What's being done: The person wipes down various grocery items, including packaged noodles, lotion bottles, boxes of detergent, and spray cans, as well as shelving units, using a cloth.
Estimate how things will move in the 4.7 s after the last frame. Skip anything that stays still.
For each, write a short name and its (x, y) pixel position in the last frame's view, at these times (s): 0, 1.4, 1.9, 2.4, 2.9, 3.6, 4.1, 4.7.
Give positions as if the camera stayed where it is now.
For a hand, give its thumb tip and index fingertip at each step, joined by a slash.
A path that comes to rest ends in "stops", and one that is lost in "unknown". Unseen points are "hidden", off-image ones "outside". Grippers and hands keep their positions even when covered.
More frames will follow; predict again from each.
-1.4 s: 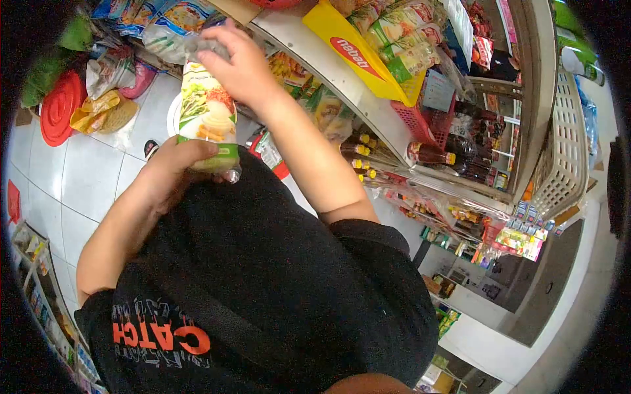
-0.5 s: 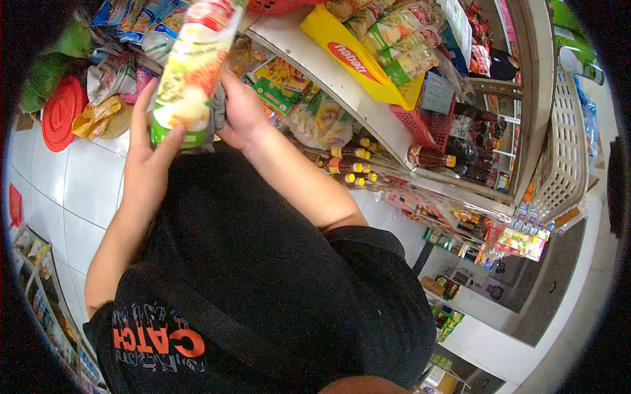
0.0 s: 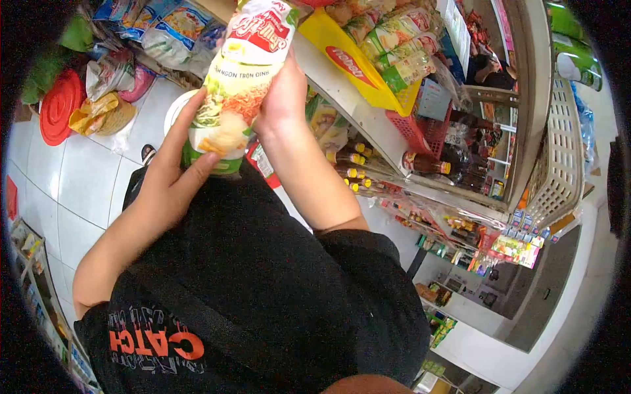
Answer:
gray cleaning cloth: hidden (163, 123) (173, 126) hidden hidden (43, 89) (67, 100) (103, 95)
green and white mayonnaise pouch: (240, 87) (130, 79) (132, 107) (155, 72) (211, 62) (360, 41) (412, 41) (420, 39)
left hand: (212, 153)/(199, 90) (123, 107)/(150, 122) (138, 110)/(167, 97) (172, 129)/(173, 89) (197, 149)/(162, 96) unknown
right hand: (281, 39)/(247, 32) (166, 140)/(155, 111) (177, 145)/(165, 137) (200, 99)/(184, 87) (193, 142)/(195, 93) (315, 88)/(350, 46) (398, 57)/(413, 56) (345, 35)/(357, 18)

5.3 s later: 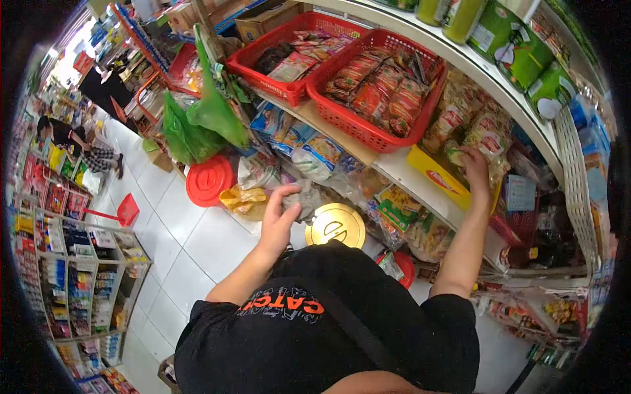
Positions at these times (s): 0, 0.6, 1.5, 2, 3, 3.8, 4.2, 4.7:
gray cleaning cloth: (302, 198) (312, 204) (340, 208) (318, 218) (374, 185) (276, 191) (313, 185) (291, 173)
green and white mayonnaise pouch: (459, 146) (455, 136) (305, 200) (303, 188) (328, 179) (279, 147) (285, 186) (272, 143)
left hand: (298, 207)/(298, 192) (306, 211)/(306, 196) (321, 219)/(331, 206) (304, 194)/(302, 183) (330, 197)/(321, 178) (271, 168)/(277, 155) (269, 207)/(283, 180) (262, 154)/(281, 149)
right hand: (462, 154)/(460, 149) (452, 150)/(454, 140) (337, 226)/(335, 202) (326, 225)/(323, 206) (371, 197)/(385, 174) (280, 203)/(288, 166) (316, 191)/(326, 168) (272, 206)/(273, 176)

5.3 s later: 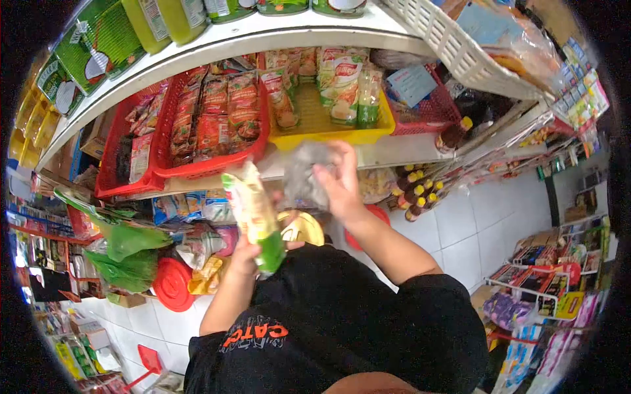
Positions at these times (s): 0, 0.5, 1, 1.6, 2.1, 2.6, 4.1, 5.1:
gray cleaning cloth: (307, 173) (273, 208) (192, 229) (186, 241) (305, 121) (331, 116) (342, 124) (265, 156)
green and white mayonnaise pouch: (254, 217) (258, 217) (331, 112) (300, 80) stops
dark red sauce packet: (244, 106) (244, 106) (244, 106) (244, 106) (244, 106) (243, 110) (309, 95) (240, 140)
left hand: (260, 248)/(269, 196) (254, 236)/(257, 205) (171, 224)/(197, 219) (181, 243)/(187, 236) (246, 202)/(237, 168) (245, 98)/(234, 95) (306, 127)/(316, 117) (228, 150)/(232, 126)
right hand: (313, 172)/(320, 143) (280, 208)/(269, 178) (299, 108)/(312, 93) (263, 107)/(266, 96) (302, 137)/(306, 118) (329, 118)/(337, 107) (322, 158)/(339, 131) (267, 178)/(265, 146)

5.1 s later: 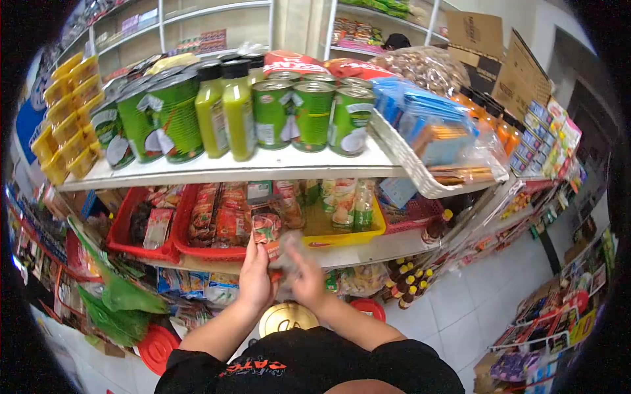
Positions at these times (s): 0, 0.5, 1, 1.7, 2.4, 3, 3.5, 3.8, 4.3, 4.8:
gray cleaning cloth: (287, 251) (260, 267) (233, 280) (229, 279) (209, 303) (192, 245) (204, 235) stops
dark red sauce packet: (266, 236) (269, 245) (234, 254) (231, 273) (257, 203) stops
red Aji-Quick breading mix packet: (158, 228) (158, 228) (158, 228) (158, 228) (158, 228) (158, 228) (163, 220) (150, 209) (144, 219) (142, 220)
left hand: (260, 243)/(262, 225) (257, 258)/(253, 237) (221, 268)/(237, 255) (209, 276)/(229, 263) (196, 292)/(204, 289) (167, 288)/(169, 260) (169, 234)/(160, 218) (153, 222)/(147, 215) (143, 222)/(144, 211) (134, 222)/(140, 215)
right hand: (287, 267)/(288, 244) (263, 288)/(256, 260) (245, 304)/(224, 289) (230, 303)/(222, 272) (246, 198)/(254, 192) (196, 256)/(187, 241) (200, 237)/(200, 225) stops

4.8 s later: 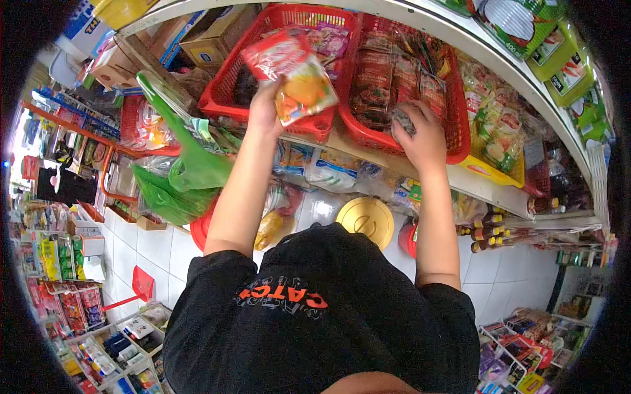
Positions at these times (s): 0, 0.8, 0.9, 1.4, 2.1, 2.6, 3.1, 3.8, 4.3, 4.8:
gray cleaning cloth: (403, 121) (396, 132) (324, 165) (460, 158) (479, 259) (535, 275) (498, 270) (474, 271) (470, 280) (457, 278)
red Aji-Quick breading mix packet: (290, 76) (314, 151) (329, 152) (400, 204) (464, 257) (494, 271) (501, 254) (454, 243) (463, 255) (451, 263)
left hand: (277, 77)/(286, 68) (309, 152)/(328, 143) (308, 159)/(336, 153) (397, 210)/(403, 197) (474, 254)/(471, 233) (488, 289)/(496, 268) (497, 269)/(503, 258) (457, 255)/(458, 236) (457, 263)/(474, 250) (449, 271)/(456, 247)
right hand: (398, 123)/(404, 107) (384, 151)/(410, 119) (328, 200)/(312, 170) (451, 178)/(463, 150) (471, 263)/(479, 250) (526, 286)/(542, 276) (492, 275)/(503, 269) (465, 283)/(474, 266) (465, 291)/(473, 279) (455, 291)/(459, 278)

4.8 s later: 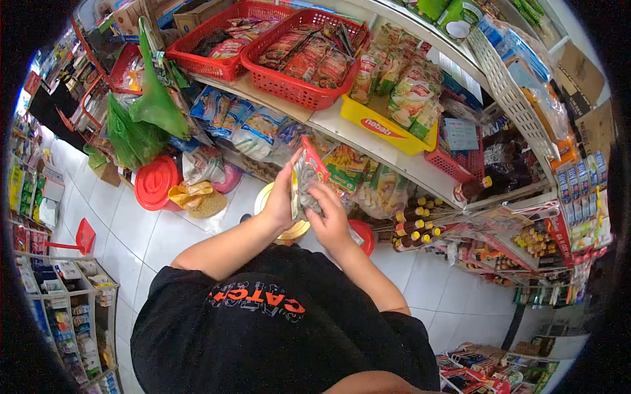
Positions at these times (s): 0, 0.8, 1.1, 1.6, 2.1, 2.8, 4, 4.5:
gray cleaning cloth: (309, 189) (299, 91) (302, 77) (306, 81) (306, 80) (304, 77) (247, 93) (281, 113)
red Aji-Quick breading mix packet: (307, 177) (229, 99) (162, 36) (228, 36) (236, 43) stops
purple seasoning packet: hidden (261, 23) (261, 23) (261, 23) (261, 23) (259, 8) (248, 89) (230, 87)
left hand: (287, 163)/(308, 153) (200, 83)/(242, 83) (137, 47)/(159, 29) (226, 48)/(227, 51) (270, 3)/outside outside (231, 88)/(253, 82) (210, 88)/(233, 80)
right hand: (309, 210)/(310, 188) (298, 111)/(303, 91) (301, 85)/(310, 70) (304, 88)/(314, 75) (303, 86)/(315, 76) (299, 85)/(313, 75) (239, 110)/(246, 92) (271, 129)/(286, 112)

